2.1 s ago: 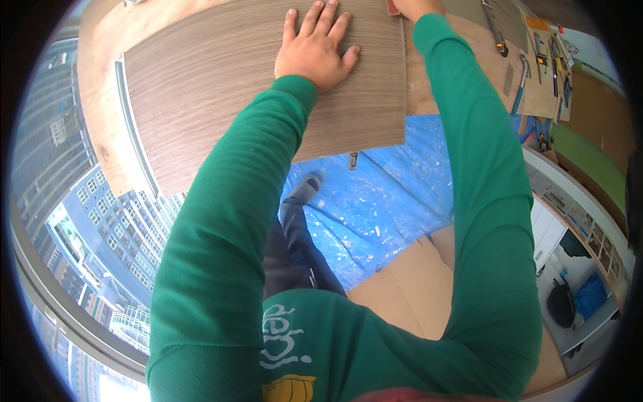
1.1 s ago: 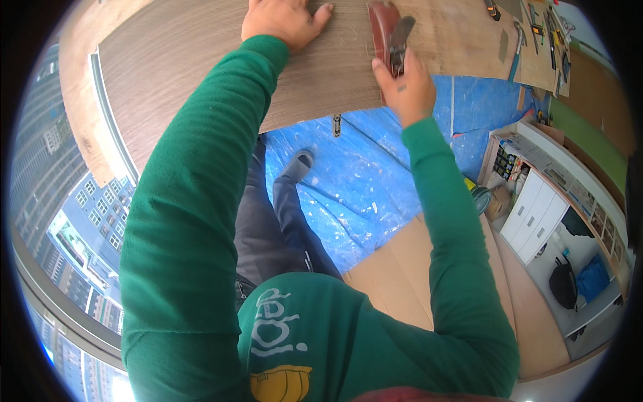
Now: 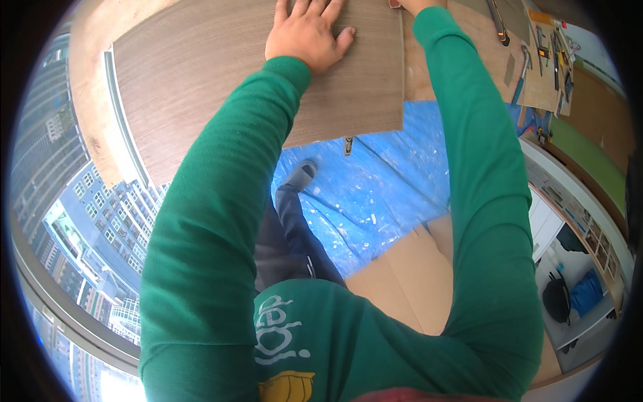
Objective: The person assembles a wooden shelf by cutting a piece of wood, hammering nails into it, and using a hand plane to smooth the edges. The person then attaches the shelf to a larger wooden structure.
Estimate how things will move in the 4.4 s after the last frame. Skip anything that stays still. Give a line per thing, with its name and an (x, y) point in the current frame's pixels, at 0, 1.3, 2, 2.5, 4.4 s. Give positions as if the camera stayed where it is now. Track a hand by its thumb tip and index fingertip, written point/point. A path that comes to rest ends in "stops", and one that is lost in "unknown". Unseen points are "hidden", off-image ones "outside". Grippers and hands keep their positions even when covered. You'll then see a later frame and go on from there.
reddish-brown wooden hand plane: (395, 3) (417, 34) (398, 17) (405, 98) (362, 223)
right hand: outside (400, 51)/(414, 51) outside (391, 121)/(413, 109) (377, 226)/(378, 214)

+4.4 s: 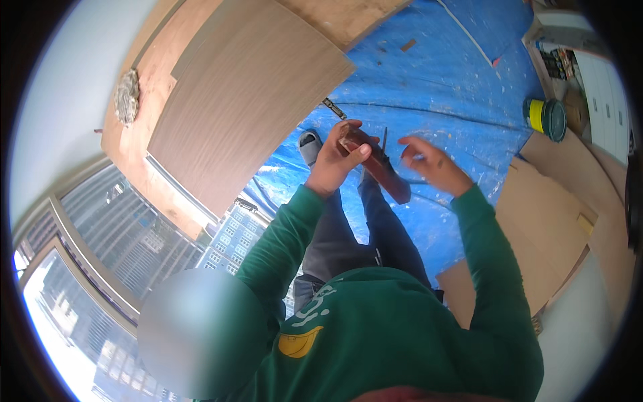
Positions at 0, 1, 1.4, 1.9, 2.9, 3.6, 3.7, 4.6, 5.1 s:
reddish-brown wooden hand plane: (376, 163) outside (283, 1) (303, 12) outside (292, 7) (298, 16) outside (294, 6)
left hand: (370, 146)/(362, 123) (259, 55)/(236, 43) (254, 55)/(229, 43) (253, 54)/(228, 43) (258, 54)/(233, 42) (253, 56)/(226, 44) stops
right hand: (405, 160)/(405, 150) outside outside (291, 24)/(309, 9) outside outside (275, 9)/outside outside outside

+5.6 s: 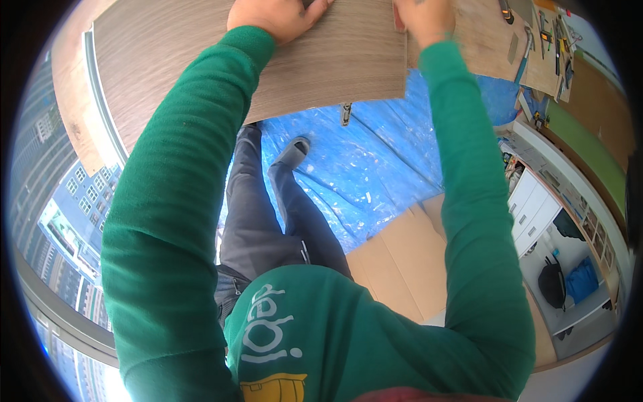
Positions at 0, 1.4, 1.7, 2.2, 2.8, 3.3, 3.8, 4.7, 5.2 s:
reddish-brown wooden hand plane: (399, 14) hidden (399, 4) (417, 141) (414, 58) outside (406, 114) (408, 46) (406, 9)
right hand: outside outside outside (404, 144)/(419, 134) outside outside (392, 124)/(413, 111) outside outside

